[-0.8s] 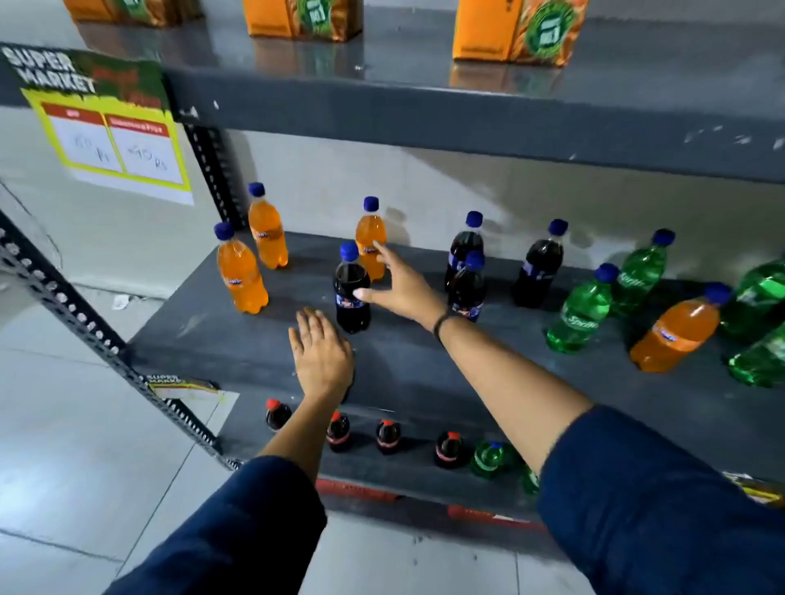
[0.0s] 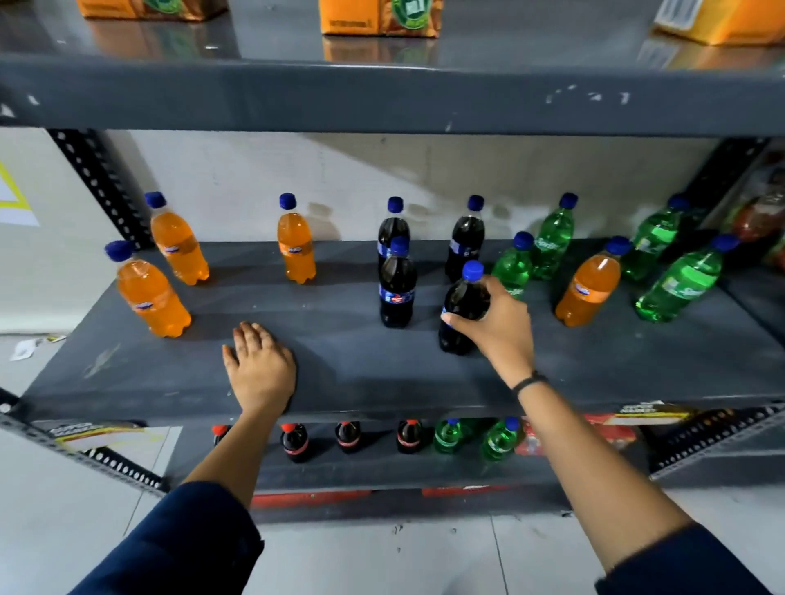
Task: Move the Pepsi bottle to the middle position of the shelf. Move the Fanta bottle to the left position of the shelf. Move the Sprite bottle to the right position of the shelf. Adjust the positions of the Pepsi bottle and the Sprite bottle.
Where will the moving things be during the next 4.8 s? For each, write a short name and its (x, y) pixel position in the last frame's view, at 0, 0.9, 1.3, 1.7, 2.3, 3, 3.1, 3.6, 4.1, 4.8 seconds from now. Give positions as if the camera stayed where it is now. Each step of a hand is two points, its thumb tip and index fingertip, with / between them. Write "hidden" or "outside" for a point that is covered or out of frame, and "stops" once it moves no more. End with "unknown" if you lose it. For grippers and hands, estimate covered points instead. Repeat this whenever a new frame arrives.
Pepsi bottle: (464, 312) (458, 311) (458, 311) (458, 311) (458, 311) (458, 311) (458, 311) (458, 311) (491, 284) (481, 285)
orange Fanta bottle: (590, 286) (577, 315) (341, 312) (295, 291) (294, 297) stops
green Sprite bottle: (512, 269) (512, 269) (512, 269) (512, 269) (512, 269) (579, 275) (585, 278) stops
left hand: (276, 345)/(252, 326) (271, 345)/(246, 327) (275, 346)/(249, 327) (270, 343)/(249, 325) (375, 364)/(351, 342) (392, 343)/(364, 324) (392, 342)/(364, 323) (392, 341)/(364, 321) (395, 340)/(365, 319) (405, 315)/(370, 313)
right hand: (443, 314)/(472, 280) (539, 328)/(573, 322) (306, 340)/(336, 299) (274, 317)/(302, 279) (506, 327)/(531, 306) (553, 297)/(581, 279) (560, 301)/(588, 284) (454, 354)/(481, 298) (470, 314)/(496, 286) (480, 315)/(494, 298)

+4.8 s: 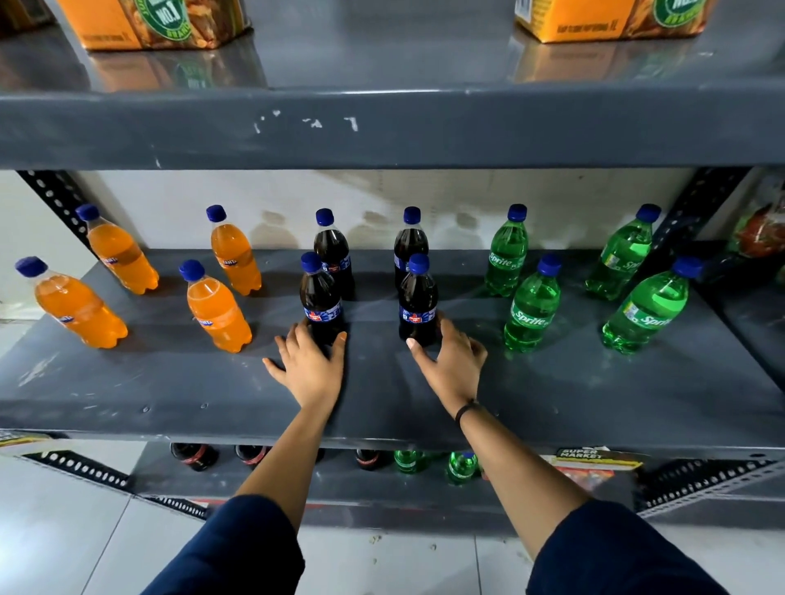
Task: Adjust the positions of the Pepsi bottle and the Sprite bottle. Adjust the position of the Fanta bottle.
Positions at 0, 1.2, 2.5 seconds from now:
green Sprite bottle: (532, 307) (536, 306) (453, 328)
left hand: (339, 334)/(305, 329) (544, 338)/(503, 318) (123, 332)/(69, 335)
right hand: (415, 337)/(436, 318) (607, 327)/(651, 330) (188, 335)/(245, 321)

